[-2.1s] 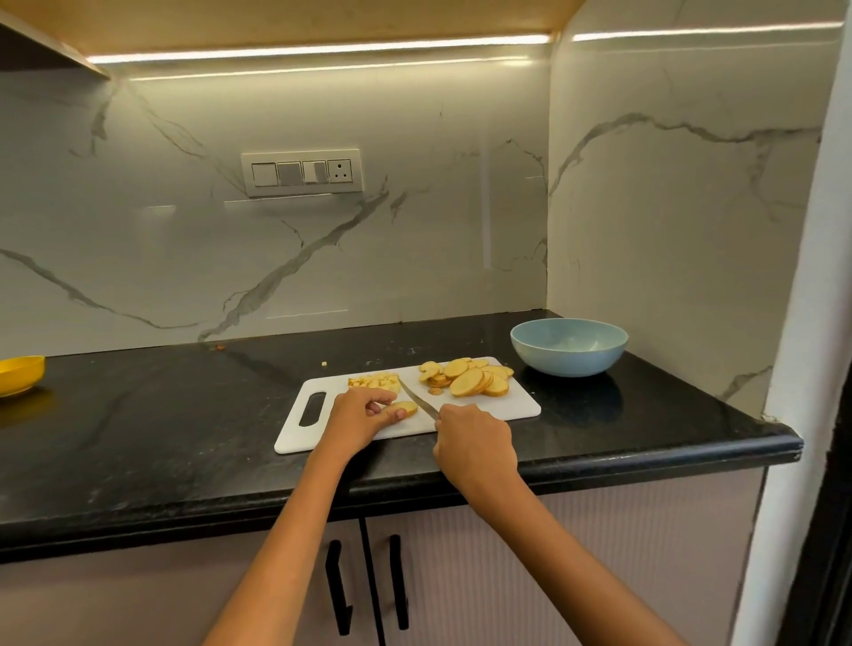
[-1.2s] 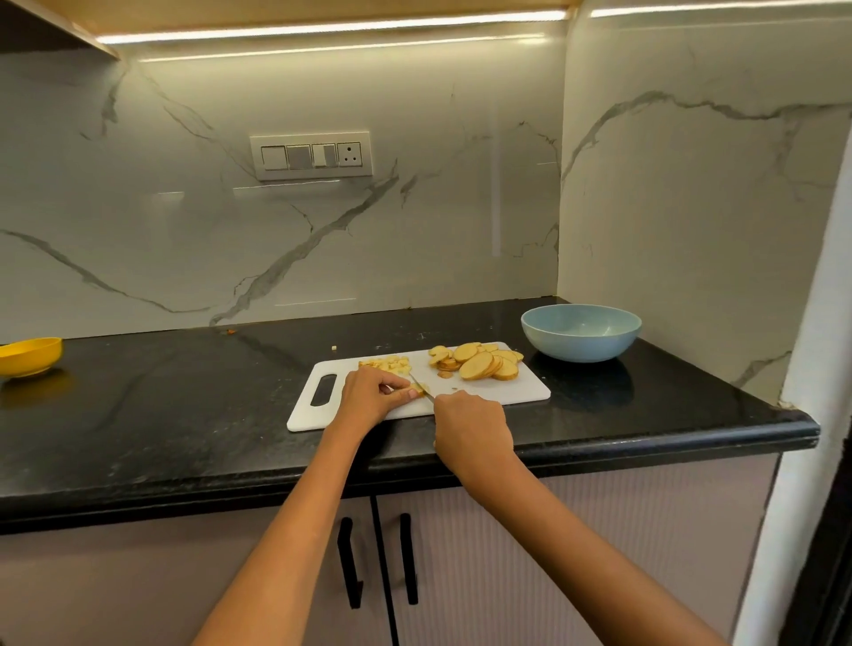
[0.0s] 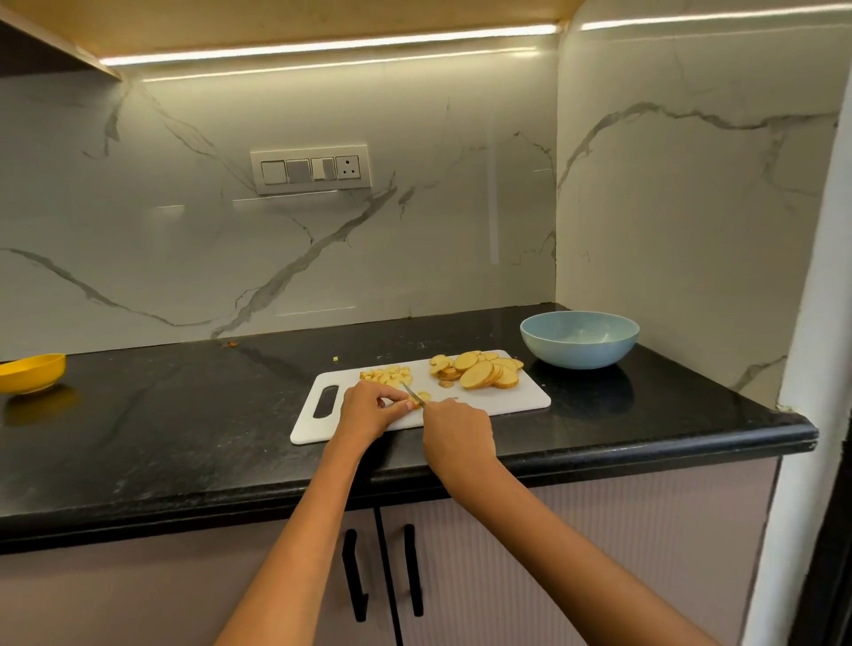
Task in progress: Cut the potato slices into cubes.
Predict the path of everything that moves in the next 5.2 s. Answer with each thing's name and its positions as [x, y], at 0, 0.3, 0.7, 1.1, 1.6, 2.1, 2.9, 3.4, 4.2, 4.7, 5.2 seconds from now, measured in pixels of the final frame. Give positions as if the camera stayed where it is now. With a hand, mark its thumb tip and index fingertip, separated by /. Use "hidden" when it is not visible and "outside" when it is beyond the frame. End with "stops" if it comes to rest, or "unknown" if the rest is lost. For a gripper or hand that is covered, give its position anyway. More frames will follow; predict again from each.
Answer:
red-handled kitchen knife: [418, 398] [425, 403] [427, 404] [423, 405] [421, 404] [422, 409] [415, 406] [432, 365] [440, 320] [434, 292] [448, 290]
potato slice: [415, 398] [418, 399] [413, 401] [418, 400] [419, 398] [418, 400] [418, 398] [415, 400] [421, 397] [396, 383] hidden
left hand: [409, 399]/[409, 394] [411, 400]/[409, 394] [402, 395]/[397, 388] [407, 400]/[402, 395] [408, 400]/[402, 396] [402, 402]/[394, 395] [399, 400]/[395, 395] [395, 400]/[391, 390] [406, 374]/[406, 373] [401, 358]/[401, 359] [390, 383]/[387, 370]
right hand: [431, 418]/[427, 403] [441, 428]/[438, 416] [439, 427]/[440, 411] [431, 421]/[433, 404] [438, 425]/[434, 413] [434, 427]/[437, 415] [432, 420]/[429, 410] [445, 379]/[442, 367] [453, 332]/[450, 321] [448, 308]/[449, 292] [458, 304]/[460, 291]

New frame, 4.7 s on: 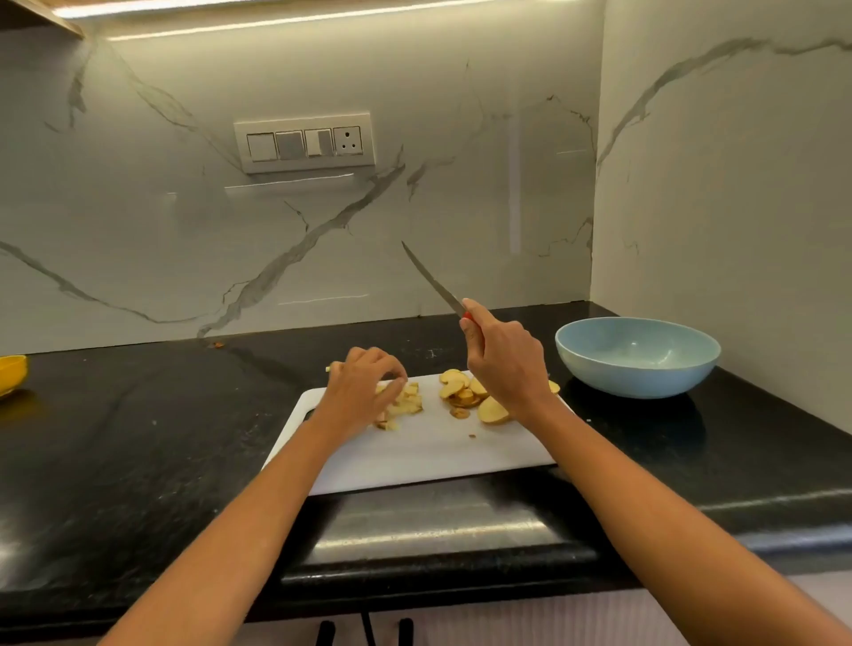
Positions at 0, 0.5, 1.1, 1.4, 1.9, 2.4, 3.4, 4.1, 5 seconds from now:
red-handled kitchen knife: [446, 294] [465, 293] [464, 294] [466, 294] [468, 295] [475, 292] [479, 292] [451, 386] [439, 439]
potato slice: [453, 380] [453, 380] [453, 380] [453, 380] [453, 380] [453, 380] [444, 374] [431, 435] [430, 438]
pile of potato cubes: [403, 400] [389, 403] [385, 403] [389, 402] [399, 399] [397, 399] [381, 412] stops
left hand: [403, 377]/[404, 376] [388, 410]/[385, 393] [351, 340]/[356, 334] [383, 421]/[389, 399] [409, 402]/[409, 401] [398, 413]/[409, 407] [461, 384]/[449, 353] [439, 441]/[430, 417] [438, 439]/[434, 426]
right hand: [464, 316]/[465, 294] [477, 312]/[480, 293] [478, 309]/[478, 291] [478, 311]/[480, 292] [478, 310]/[480, 290] [487, 310]/[489, 294] [487, 304]/[487, 290] [471, 410]/[470, 408] [452, 471]/[449, 447]

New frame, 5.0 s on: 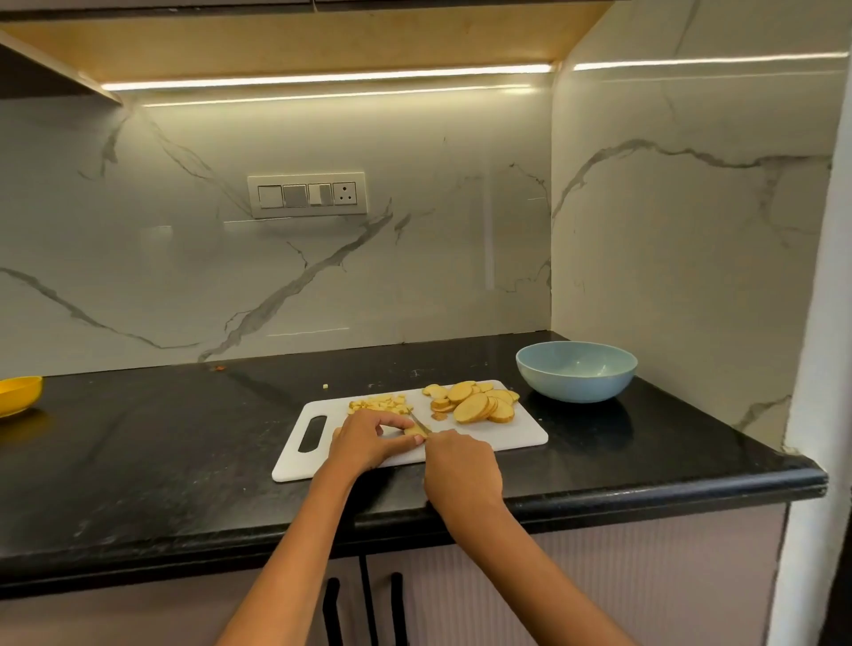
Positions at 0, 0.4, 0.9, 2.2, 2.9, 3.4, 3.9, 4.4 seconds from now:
red-handled kitchen knife: [423, 428] [428, 434] [430, 437] [450, 387] [455, 426] [432, 428] stops
left hand: [422, 433]/[419, 423] [421, 432]/[418, 424] [413, 431]/[414, 429] [393, 435]/[440, 424] [414, 435]/[413, 416] [420, 438]/[414, 434] [423, 435]/[416, 426] [418, 435]/[408, 419]
right hand: [434, 450]/[431, 435] [437, 458]/[430, 439] [440, 462]/[440, 447] [463, 410]/[463, 410] [466, 448]/[467, 442] [447, 453]/[446, 445] stops

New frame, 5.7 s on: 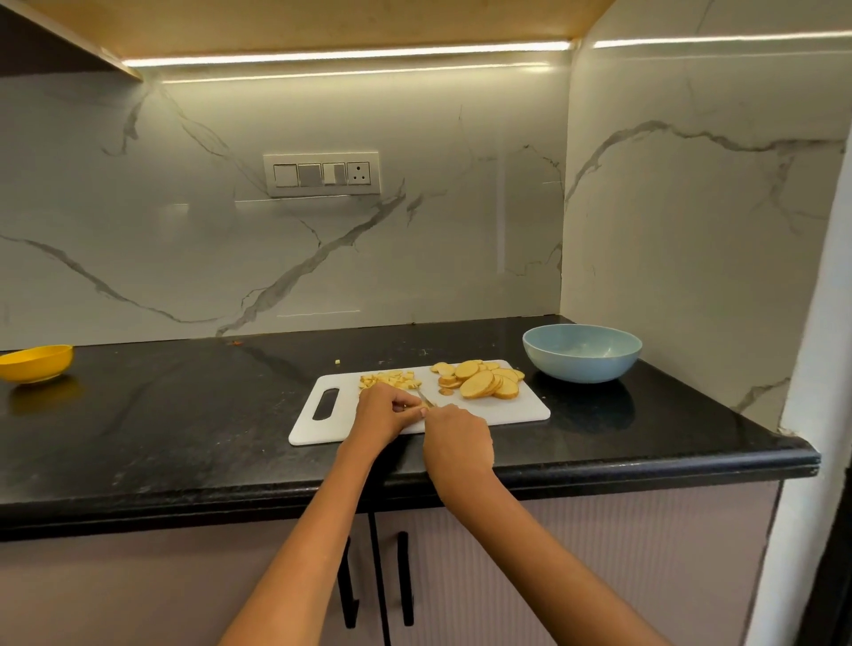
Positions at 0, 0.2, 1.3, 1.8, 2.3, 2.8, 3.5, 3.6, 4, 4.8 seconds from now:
red-handled kitchen knife: [427, 401] [433, 410] [426, 410] [430, 412] [425, 410] [438, 389] [435, 309] [439, 303] [456, 294] [460, 297]
potato slice: [417, 409] [428, 408] [429, 408] [422, 407] [426, 405] [426, 404] [406, 378] [398, 375] hidden hidden
pile of potato cubes: [389, 381] [389, 381] [389, 381] [389, 381] [389, 381] [389, 381] [410, 375] [406, 378] [395, 383] [407, 372]
left hand: [422, 406]/[421, 397] [425, 405]/[420, 396] [418, 405]/[413, 399] [401, 400]/[401, 395] [411, 406]/[408, 402] [406, 404]/[407, 399] [420, 379]/[410, 383] [408, 364]/[404, 370] [395, 358]/[399, 360] [389, 370]/[396, 362]
right hand: [437, 422]/[435, 412] [446, 441]/[440, 417] [441, 430]/[437, 419] [440, 430]/[445, 419] [437, 427]/[436, 415] [447, 408]/[452, 405] [445, 323]/[446, 330] [449, 316]/[450, 324] [464, 310]/[464, 320] [468, 312]/[468, 320]

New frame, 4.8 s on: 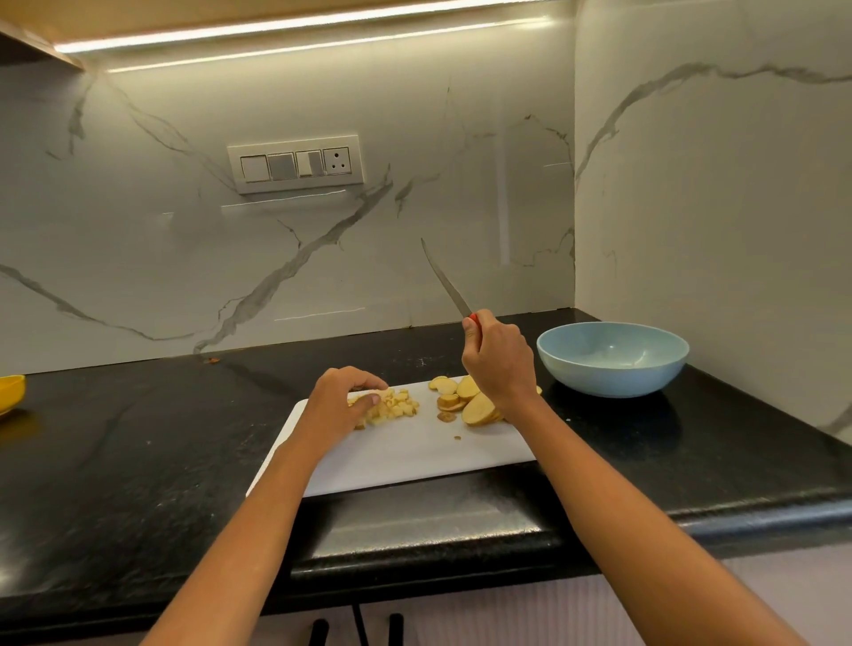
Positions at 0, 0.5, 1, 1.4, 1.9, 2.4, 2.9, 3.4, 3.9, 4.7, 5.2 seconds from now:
red-handled kitchen knife: [458, 300] [454, 295] [457, 320] [438, 407] [437, 437] [434, 444] [432, 450] [460, 416] [437, 453] [447, 435] [449, 423]
small potato slice: [446, 417] [447, 416] [428, 424] [406, 427] [407, 430] [408, 431] [411, 429] [410, 430] [407, 435] [411, 430] [404, 434]
pile of potato cubes: [390, 406] [367, 421] stops
left hand: [377, 394]/[385, 383] [459, 402]/[443, 401] [424, 413]/[421, 425] [402, 404]/[410, 405] [408, 423]/[409, 422] [407, 421]/[409, 419] [406, 421]/[407, 421] [405, 427]/[420, 423] [409, 430]/[406, 421] [405, 421]/[406, 419] [386, 413]/[409, 420]
right hand: [469, 318]/[470, 327] [464, 314]/[465, 319] [468, 332]/[469, 343] [456, 416]/[449, 400] [449, 455]/[451, 450] [447, 463]/[450, 457] [453, 472]/[451, 457] [470, 431]/[476, 438] [446, 472]/[452, 460] [456, 465]/[461, 451] [459, 435]/[466, 442]

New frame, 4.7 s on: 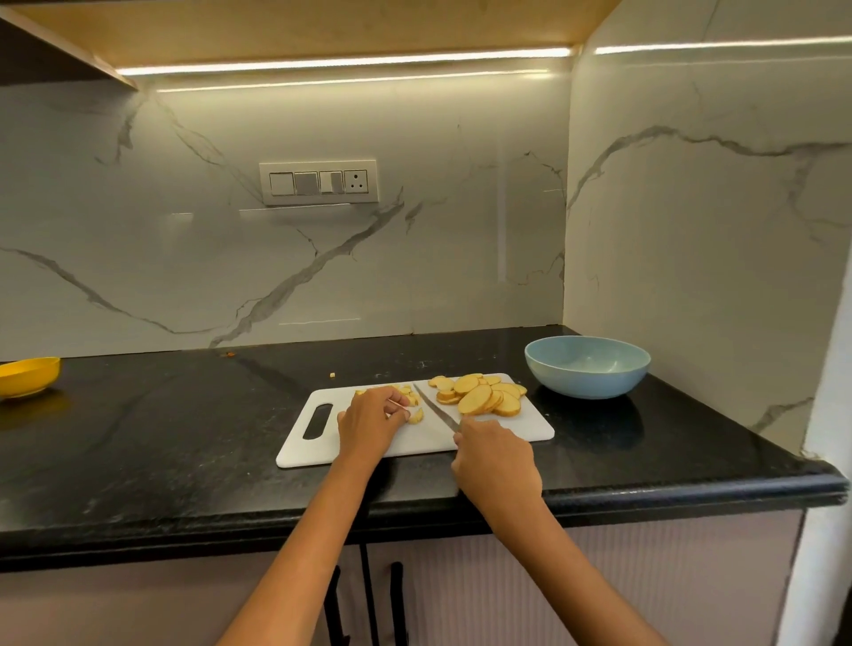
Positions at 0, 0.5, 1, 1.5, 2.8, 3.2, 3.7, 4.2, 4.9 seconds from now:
red-handled kitchen knife: [446, 417] [447, 408] [445, 407] [433, 344] [469, 315] [467, 314] [470, 318] [437, 380] [444, 427]
small potato slice: [414, 416] [407, 420] [410, 415] [402, 401] hidden hidden hidden hidden hidden
small round potato slice: hidden hidden hidden hidden [451, 397] [447, 398] [431, 391] [428, 421] [427, 422]
pile of potato cubes: [398, 394] [398, 394] [398, 394] [408, 388] [380, 394] stops
left hand: [409, 408]/[410, 406] [393, 402]/[412, 408] [420, 410]/[419, 403] [402, 400]/[408, 401] [453, 392]/[454, 377] [452, 396]/[453, 377] [426, 379]/[436, 373] [424, 413]/[426, 404] [426, 416]/[425, 412]
right hand: [452, 440]/[457, 431] [455, 418]/[461, 426] [454, 416]/[458, 417] [445, 359]/[446, 341] [478, 326]/[476, 326] [478, 328]/[476, 326] [479, 330]/[478, 331] [449, 390]/[449, 393] [450, 443]/[455, 430]

